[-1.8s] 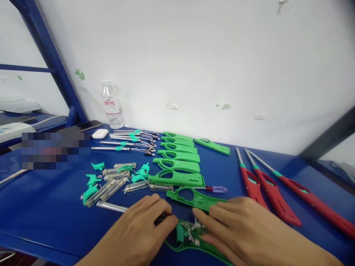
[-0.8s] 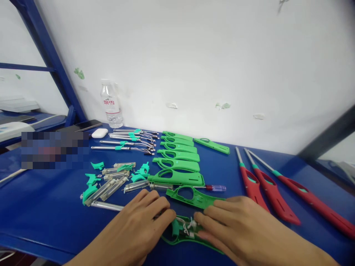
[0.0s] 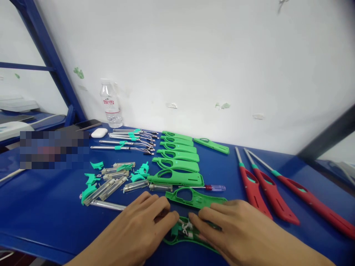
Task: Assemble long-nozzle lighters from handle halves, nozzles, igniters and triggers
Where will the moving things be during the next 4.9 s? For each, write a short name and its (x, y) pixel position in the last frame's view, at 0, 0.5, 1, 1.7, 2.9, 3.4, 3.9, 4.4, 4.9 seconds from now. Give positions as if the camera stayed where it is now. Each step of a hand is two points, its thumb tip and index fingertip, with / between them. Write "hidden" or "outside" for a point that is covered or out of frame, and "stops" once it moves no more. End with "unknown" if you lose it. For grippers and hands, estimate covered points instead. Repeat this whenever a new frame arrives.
green handle cover half: (197, 199) (197, 199) (195, 196) (194, 207) (187, 230) (186, 230) (187, 231) (188, 230) (189, 223)
left hand: (151, 218)/(176, 221) (165, 218)/(185, 223) (142, 222)/(182, 222) (145, 201)/(168, 191) (140, 204)/(155, 215) (139, 203)/(155, 221) (144, 203)/(154, 221) (143, 208)/(157, 226) (133, 212)/(155, 222)
right hand: (200, 229)/(194, 229) (196, 230)/(196, 231) (205, 205)/(202, 206) (218, 203)/(194, 199) (184, 244)/(185, 220) (186, 237)/(186, 219) (188, 240)/(190, 227) (186, 242)/(192, 223) (191, 235)/(193, 222)

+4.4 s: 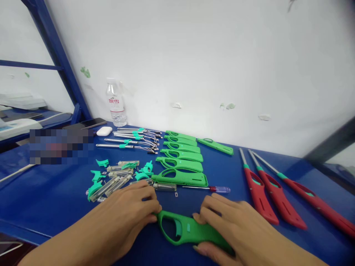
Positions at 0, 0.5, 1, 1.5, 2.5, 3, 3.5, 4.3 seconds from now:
green long-nozzle lighter body: (178, 230) (179, 224) (180, 214) (178, 218) (177, 199) (176, 199) (182, 208) (173, 205)
green handle cover half: (192, 230) (192, 223) (196, 211) (193, 215) (193, 204) (195, 206) (196, 210) (193, 205)
left hand: (147, 206)/(161, 224) (138, 210)/(159, 220) (158, 204)/(174, 200) (168, 206)/(168, 215) (157, 202)/(159, 194) (164, 198)/(162, 193) (164, 204)/(175, 198) (168, 204)/(171, 203)
right hand: (190, 241)/(196, 223) (195, 235)/(196, 221) (205, 208)/(196, 208) (207, 227)/(192, 209) (208, 204)/(199, 202) (214, 200)/(198, 193) (206, 210)/(194, 209) (200, 213)/(195, 214)

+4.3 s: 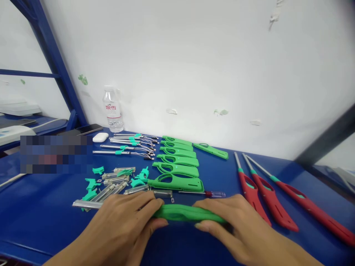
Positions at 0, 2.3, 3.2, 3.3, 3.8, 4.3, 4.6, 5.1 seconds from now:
green long-nozzle lighter body: (169, 212) (172, 235) (175, 225) stops
green handle cover half: (189, 211) (185, 235) hidden hidden hidden hidden hidden hidden
left hand: (163, 211)/(166, 210) (134, 189)/(140, 196) (142, 189)/(143, 201) (144, 191)/(144, 203) (142, 189)/(139, 201) (151, 189)/(154, 199) (153, 191)/(160, 199) (158, 193)/(165, 200)
right hand: (195, 219)/(191, 220) (195, 216)/(198, 208) (194, 211)/(194, 224) (191, 207)/(193, 221) (211, 195)/(211, 194) (208, 188)/(206, 191) (204, 187)/(202, 202) (206, 184)/(201, 197)

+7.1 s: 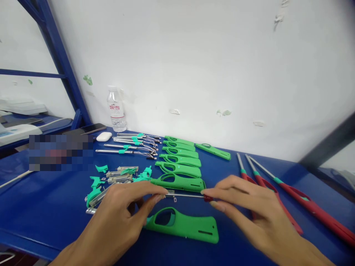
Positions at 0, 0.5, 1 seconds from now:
small screwdriver with purple handle: (207, 197) (210, 193) (217, 199)
tiny screw: (167, 194) (169, 199) (177, 210)
left hand: (160, 191)/(170, 200) (162, 194)/(173, 201) (169, 207)/(180, 211)
right hand: (212, 198)/(198, 195) (215, 193)/(206, 193) (218, 199)/(227, 190)

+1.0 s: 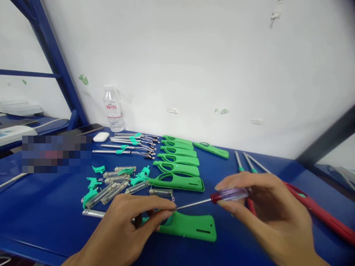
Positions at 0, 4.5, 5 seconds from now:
green long-nozzle lighter body: (176, 224) (171, 229) (170, 229)
small screwdriver with purple handle: (214, 198) (230, 212) (222, 207)
left hand: (167, 207)/(178, 211) (175, 234)/(188, 220) (175, 234)/(190, 223)
right hand: (216, 198)/(224, 189) (223, 223)/(205, 197) (220, 213)/(201, 190)

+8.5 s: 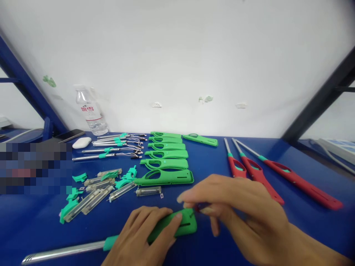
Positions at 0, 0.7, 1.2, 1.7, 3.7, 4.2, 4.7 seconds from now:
green long-nozzle lighter body: (158, 229) (158, 229) (158, 229) (158, 228) (158, 222) (172, 188) (182, 173)
small screwdriver with purple handle: (197, 206) (198, 213) (193, 188) (179, 193) (174, 202) stops
right hand: (202, 203)/(180, 202) (192, 208)/(190, 211) (191, 187)/(192, 185) (182, 196)/(181, 194) unknown

